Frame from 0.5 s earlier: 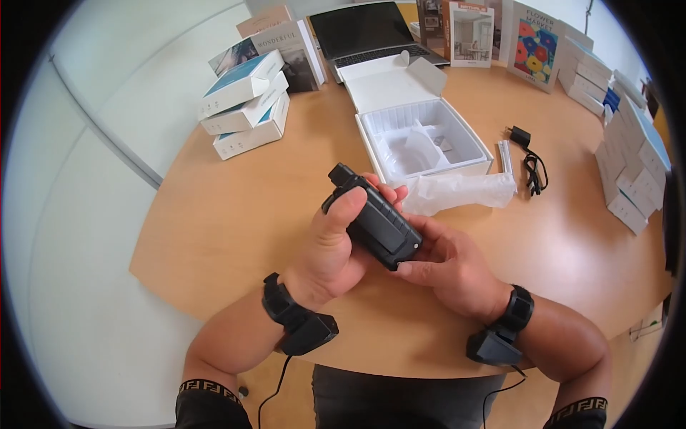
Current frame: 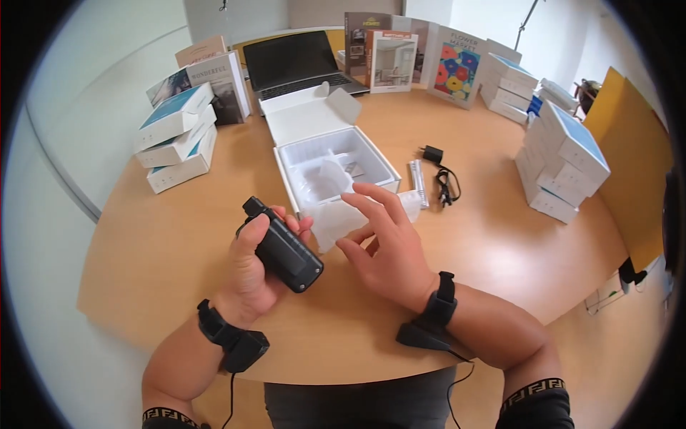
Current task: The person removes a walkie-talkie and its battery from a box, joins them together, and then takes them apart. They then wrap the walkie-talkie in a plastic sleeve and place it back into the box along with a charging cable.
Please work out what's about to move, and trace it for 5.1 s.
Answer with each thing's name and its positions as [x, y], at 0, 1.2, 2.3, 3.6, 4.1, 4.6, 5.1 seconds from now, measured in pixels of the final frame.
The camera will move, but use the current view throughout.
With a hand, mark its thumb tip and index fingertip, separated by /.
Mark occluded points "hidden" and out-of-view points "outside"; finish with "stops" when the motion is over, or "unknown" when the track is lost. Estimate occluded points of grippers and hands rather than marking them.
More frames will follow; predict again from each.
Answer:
black walkie-talkie battery pack: [285, 252] [300, 259] [341, 228] [301, 239] [292, 246] [290, 252] [293, 252]
left hand: [261, 215]/[279, 216] [278, 223]/[289, 220] [230, 205]/[271, 211] [240, 210]/[293, 210] [239, 209]/[294, 208] [235, 212]/[295, 203] [290, 243]/[299, 211]
right hand: [347, 244]/[348, 197] [288, 301]/[299, 226] [364, 212]/[325, 216] [302, 266]/[310, 216] [311, 277]/[302, 223] [306, 278]/[308, 233] [305, 285]/[307, 243]

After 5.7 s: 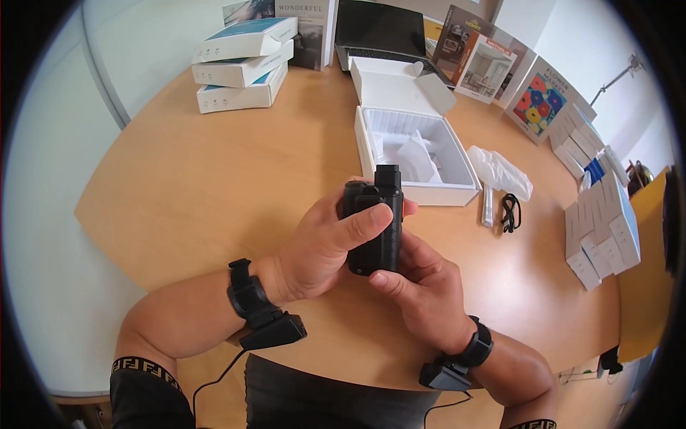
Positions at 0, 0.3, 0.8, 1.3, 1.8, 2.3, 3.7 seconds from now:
black walkie-talkie: [374, 223] [379, 224] [379, 223] [379, 230] [364, 211] [366, 217] [374, 220]
black walkie-talkie battery pack: [371, 234] [378, 233] [385, 229] [386, 237] [370, 213] [372, 219] [364, 227]
translucent white plastic sleeve: [501, 173] [501, 173] [501, 173] [499, 168] [476, 317] [369, 320] [401, 301]
left hand: [382, 201]/[395, 192] [384, 214]/[408, 200] [388, 222]/[400, 193] [393, 225]/[404, 204] [346, 163]/[393, 188] [348, 166]/[409, 203] [361, 176]/[406, 199]
right hand: [375, 275]/[377, 224] [394, 266]/[384, 229] [480, 204]/[485, 187] [519, 187]/[531, 175] [491, 263]/[490, 268] [413, 268]/[419, 282] [420, 249]/[420, 221]

